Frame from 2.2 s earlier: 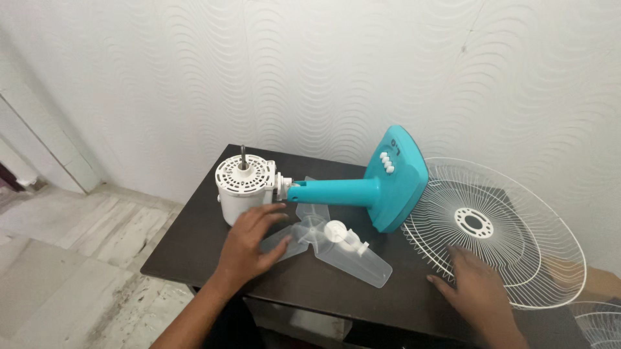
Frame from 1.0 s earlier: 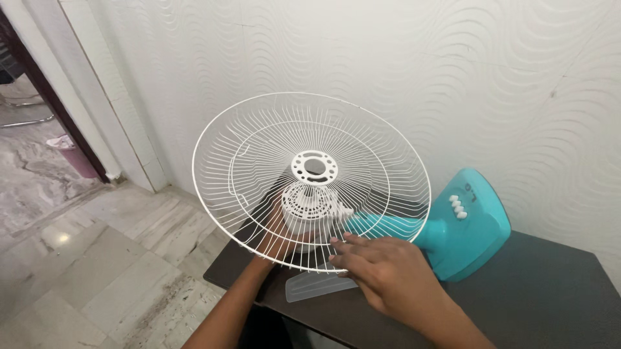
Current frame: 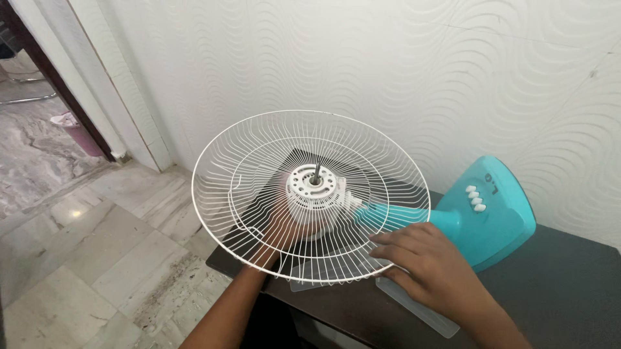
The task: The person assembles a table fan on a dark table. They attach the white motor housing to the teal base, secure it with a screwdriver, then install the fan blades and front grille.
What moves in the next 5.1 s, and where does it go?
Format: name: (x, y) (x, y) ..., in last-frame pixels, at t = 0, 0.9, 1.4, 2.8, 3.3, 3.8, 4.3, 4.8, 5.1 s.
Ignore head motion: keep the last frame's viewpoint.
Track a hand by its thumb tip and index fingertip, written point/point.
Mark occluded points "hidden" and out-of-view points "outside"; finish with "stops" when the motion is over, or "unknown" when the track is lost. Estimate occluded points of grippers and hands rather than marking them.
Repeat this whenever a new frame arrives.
left hand: (331, 217)/(309, 172) (315, 241)/(297, 200) (317, 241)/(301, 200) unknown
right hand: (381, 274)/(372, 253) (367, 292)/(360, 281) (338, 291)/(329, 269) (373, 283)/(366, 282) (391, 277)/(381, 267) (393, 286)/(385, 279) (399, 274)/(387, 268) (416, 266)/(426, 227) (380, 309)/(405, 263)

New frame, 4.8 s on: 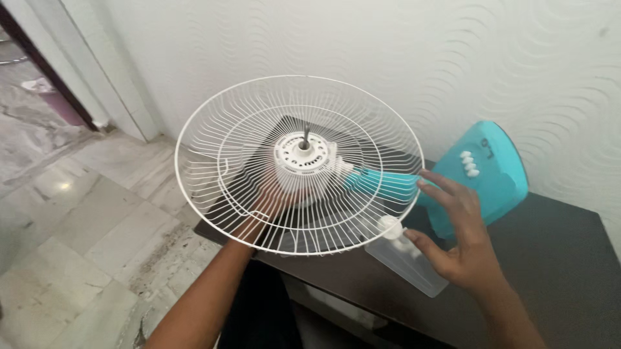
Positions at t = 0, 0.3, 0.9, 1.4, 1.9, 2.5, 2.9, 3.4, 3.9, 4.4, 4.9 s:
translucent three-blade fan propeller: (357, 231) (357, 231) (357, 231) (404, 258) outside (565, 293) (617, 322) stops
white plastic ring nut: hidden hidden hidden hidden (402, 245) (402, 245) (402, 245) (412, 234) (447, 218) (312, 123) (314, 145)
right hand: (412, 234)/(424, 194) (376, 276)/(401, 231) (373, 259)/(391, 221) (410, 282)/(429, 239) outside (538, 302)/(567, 293) (402, 262)/(412, 240) (407, 244)/(415, 236) (438, 232)/(450, 224) (316, 131)/(322, 122) (317, 149)/(316, 124)

